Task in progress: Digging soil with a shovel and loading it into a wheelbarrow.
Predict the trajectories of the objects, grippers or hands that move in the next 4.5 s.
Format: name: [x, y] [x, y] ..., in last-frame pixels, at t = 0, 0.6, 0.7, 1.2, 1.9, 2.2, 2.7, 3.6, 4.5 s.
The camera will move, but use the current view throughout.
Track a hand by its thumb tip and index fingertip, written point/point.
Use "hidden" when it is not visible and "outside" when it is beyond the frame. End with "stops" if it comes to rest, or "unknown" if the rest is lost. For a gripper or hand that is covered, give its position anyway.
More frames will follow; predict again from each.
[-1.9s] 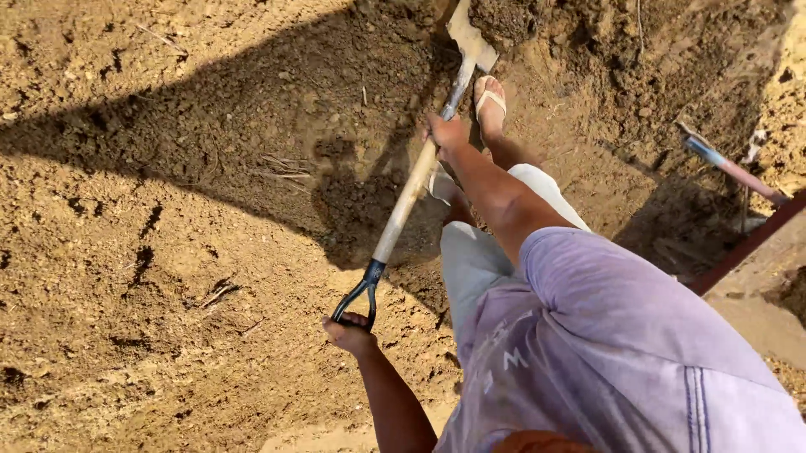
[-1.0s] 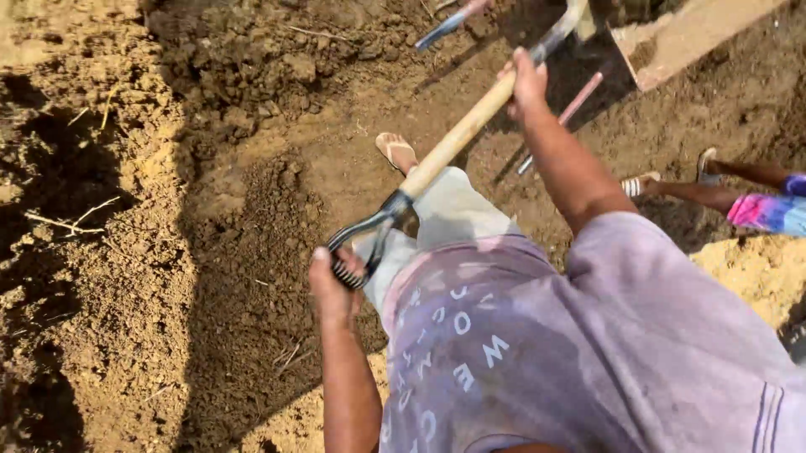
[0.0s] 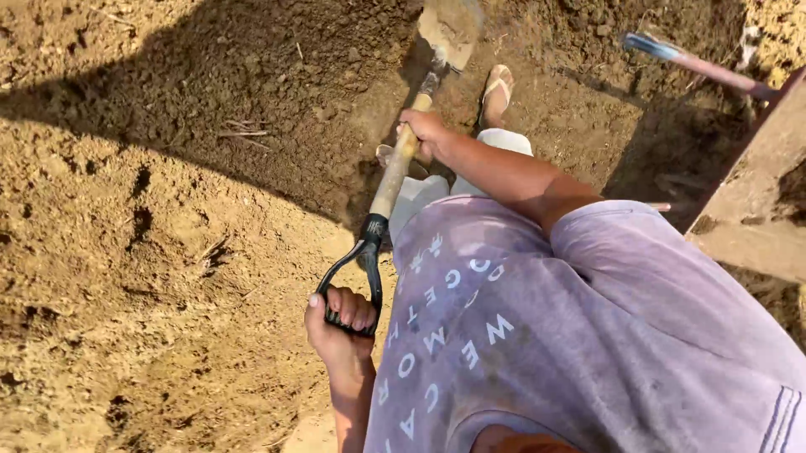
wooden-shaft shovel with black D-grip: [399, 160] [371, 152] [382, 151] [416, 126] [402, 158] [431, 141] [432, 149] [448, 110] [440, 92]
left hand: [315, 294]/[337, 309] [334, 306]/[352, 322] [326, 312]/[344, 327] [348, 226]/[367, 245] [303, 242]/[315, 261] [357, 211]/[366, 229] [373, 204]/[382, 225] [393, 140]/[398, 163] [383, 158]/[389, 177]
right hand: [400, 111]/[401, 118] [352, 163]/[356, 161] [358, 163]/[360, 159] [388, 139]/[387, 141] [378, 155]/[381, 155] [406, 141]/[404, 147] [412, 141]/[412, 147] [422, 101]/[422, 109] [418, 117]/[418, 121]

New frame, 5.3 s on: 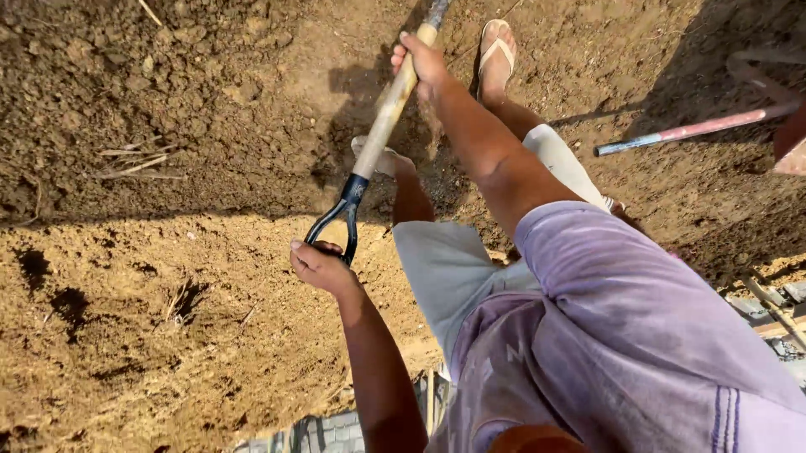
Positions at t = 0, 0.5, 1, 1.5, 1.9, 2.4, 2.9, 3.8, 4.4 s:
wooden-shaft shovel with black D-grip: [393, 106] [391, 116] [430, 175] [753, 161] [571, 198] [474, 180] [467, 200] [543, 87] [534, 64]
left hand: [291, 244]/[314, 247] [280, 269]/[301, 275] [276, 294]/[293, 305] [511, 176]/[511, 205] [408, 298]/[411, 323] [358, 337]/[369, 358] [363, 318]/[373, 337] [438, 237]/[444, 264] [447, 230]/[456, 257]
right hand: [401, 40]/[399, 49] [390, 64]/[393, 69] [440, 126]/[443, 126] [771, 124]/[775, 123] [579, 135]/[578, 138] [433, 153]/[431, 156] [412, 185]/[412, 194] [468, 100]/[470, 107] [461, 113]/[460, 116]

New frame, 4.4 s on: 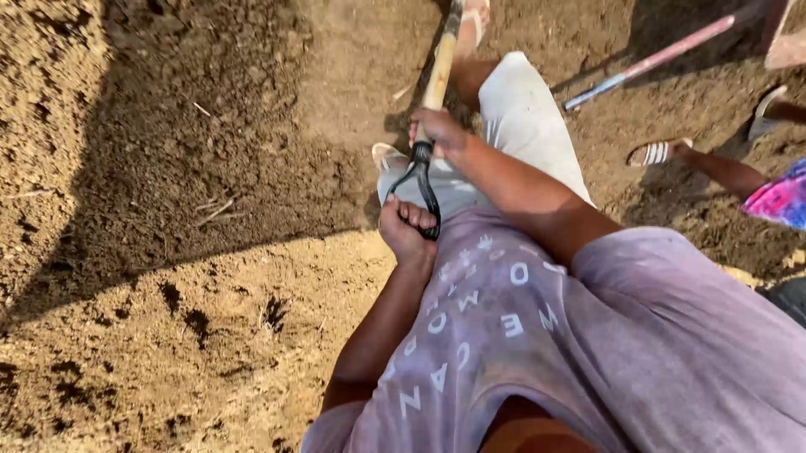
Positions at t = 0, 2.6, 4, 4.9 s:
wooden-shaft shovel with black D-grip: [437, 83] [373, 98] [550, 173] [493, 164]
left hand: [390, 213]/[402, 231] [282, 177]/[287, 185] [371, 260]/[379, 270] [420, 274]/[435, 285]
right hand: [416, 132]/[416, 134] [419, 39]/[417, 43] [584, 119]/[583, 126] [446, 172]/[449, 178]

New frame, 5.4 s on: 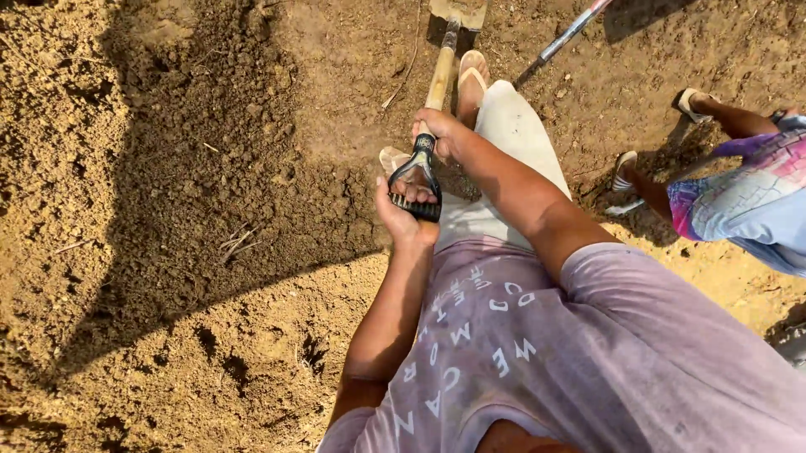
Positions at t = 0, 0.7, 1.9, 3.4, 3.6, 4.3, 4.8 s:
wooden-shaft shovel with black D-grip: [438, 86] [455, 6] [445, 26] [474, 55] [460, 68] [426, 101] [426, 99]
left hand: [376, 178]/[400, 191] [392, 95]/[416, 112] [388, 107]/[409, 122] [458, 160]/[472, 163] [420, 181]/[434, 182] [370, 191]/[383, 194] [375, 194]/[387, 200]
right hand: [413, 113]/[414, 120] [418, 71]/[421, 80] [414, 83]/[417, 78] [466, 73]/[467, 75] [447, 95]/[451, 94] [413, 117]/[421, 132] [420, 116]/[425, 130]

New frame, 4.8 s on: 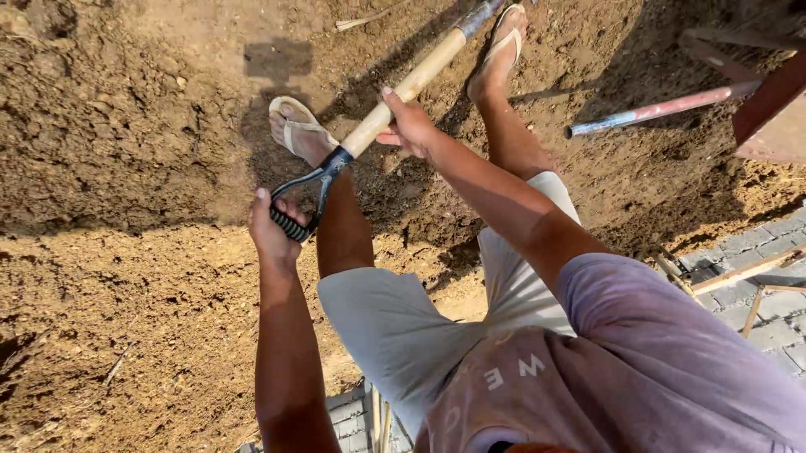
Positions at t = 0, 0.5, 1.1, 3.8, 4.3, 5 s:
wooden-shaft shovel with black D-grip: [416, 81] [536, 106] [455, 98] [440, 24] [436, 16] [434, 18]
left hand: [256, 188]/[273, 205] [432, 288]/[445, 309] [306, 225]/[331, 242] [303, 116]/[314, 135] [287, 84]/[304, 106] [287, 100]/[297, 108]
right hand: [385, 91]/[377, 112] [495, 106]/[491, 101] [439, 75]/[431, 85] outside outside outside

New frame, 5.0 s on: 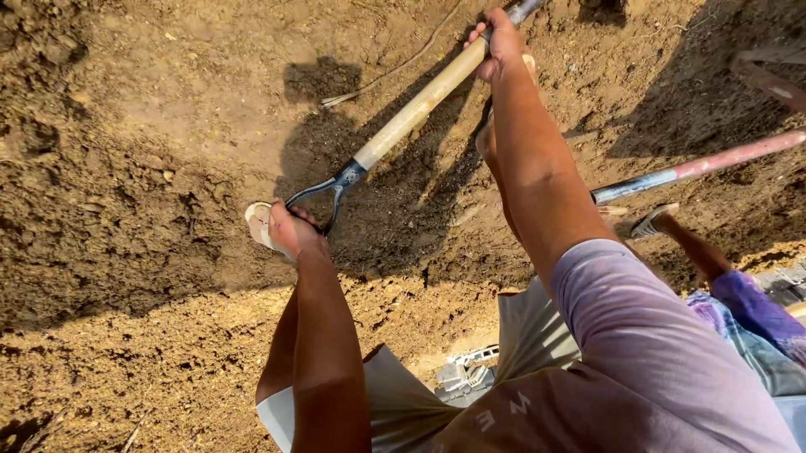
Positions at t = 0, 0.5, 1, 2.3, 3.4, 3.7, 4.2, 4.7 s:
wooden-shaft shovel with black D-grip: [431, 96] [434, 105] [386, 197] [751, 239] hidden hidden hidden hidden
left hand: [274, 200]/[284, 207] [283, 209]/[294, 215] [193, 355]/[204, 355] outside unknown
right hand: [485, 7]/[483, 18] [496, 4]/[490, 23] [424, 120]/[425, 132] [801, 183]/[774, 183] [648, 401]/[627, 381] [588, 386]/[580, 382] [687, 395]/[659, 409] [622, 390]/[605, 402]

